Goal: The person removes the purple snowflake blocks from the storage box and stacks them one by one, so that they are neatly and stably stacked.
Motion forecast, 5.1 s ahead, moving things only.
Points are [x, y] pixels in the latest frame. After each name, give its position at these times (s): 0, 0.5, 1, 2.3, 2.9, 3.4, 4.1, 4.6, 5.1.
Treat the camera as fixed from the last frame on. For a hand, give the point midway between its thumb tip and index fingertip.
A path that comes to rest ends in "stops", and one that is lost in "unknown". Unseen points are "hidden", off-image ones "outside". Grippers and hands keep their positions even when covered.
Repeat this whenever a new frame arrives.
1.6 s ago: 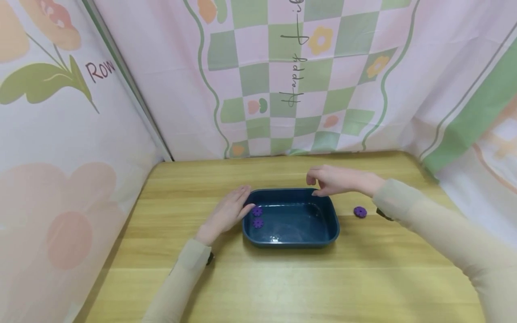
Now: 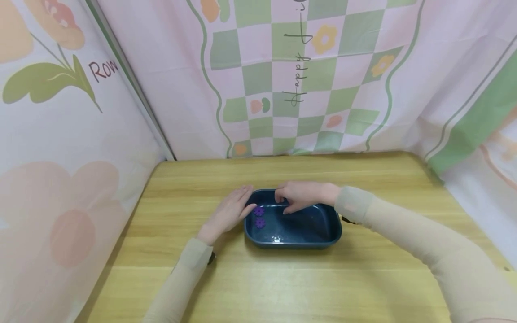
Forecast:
right hand: [292, 208] [287, 212] [280, 216] [272, 223] [270, 223] [272, 224] [274, 224] [278, 221] [270, 224]

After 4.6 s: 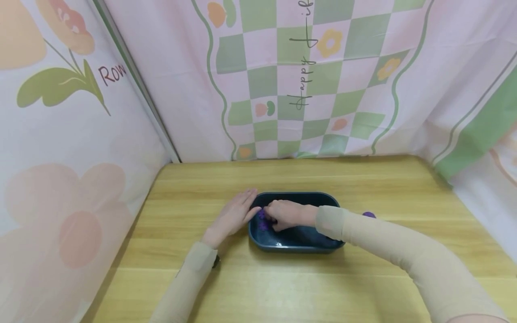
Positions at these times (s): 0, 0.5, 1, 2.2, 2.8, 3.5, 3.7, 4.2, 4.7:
purple snowflake block: [264, 224] [265, 224] [266, 224] [278, 215] [293, 204] [318, 194] [326, 192] [344, 193] [360, 202]
right hand: [282, 224] [274, 227] [275, 229] [290, 217] [306, 205] [331, 195] [340, 194] [359, 196] [374, 206]

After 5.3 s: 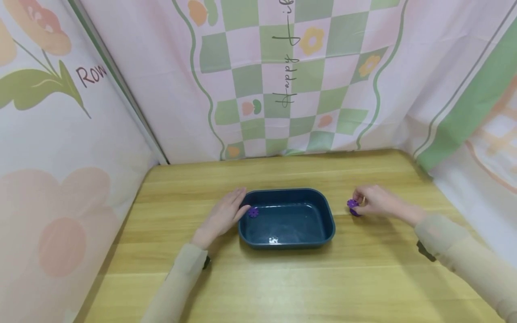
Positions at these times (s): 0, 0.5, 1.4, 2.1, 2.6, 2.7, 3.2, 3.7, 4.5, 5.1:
right hand: [365, 207] [368, 211] [367, 211] [368, 211] [367, 212] [367, 211] [364, 201] [347, 189] [322, 189] [302, 195]

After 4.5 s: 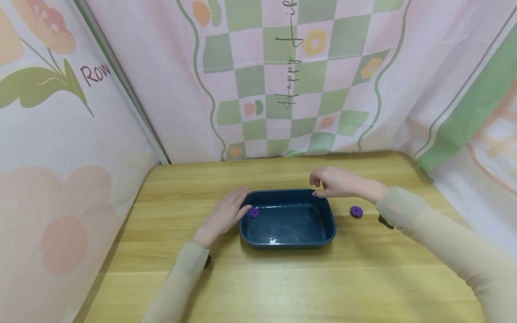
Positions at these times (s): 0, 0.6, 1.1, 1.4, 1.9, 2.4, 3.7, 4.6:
right hand: [323, 190] [304, 196] [290, 200] [285, 204] [276, 209] [268, 213] [267, 216] [267, 218]

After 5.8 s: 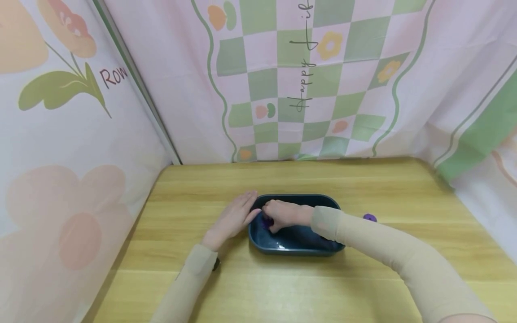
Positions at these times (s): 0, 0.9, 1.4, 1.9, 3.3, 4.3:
purple snowflake block: [267, 222] [274, 219] [285, 208] [310, 193] [369, 213] [371, 216]
right hand: [278, 225] [286, 221] [297, 210] [326, 195] [382, 216] [384, 219]

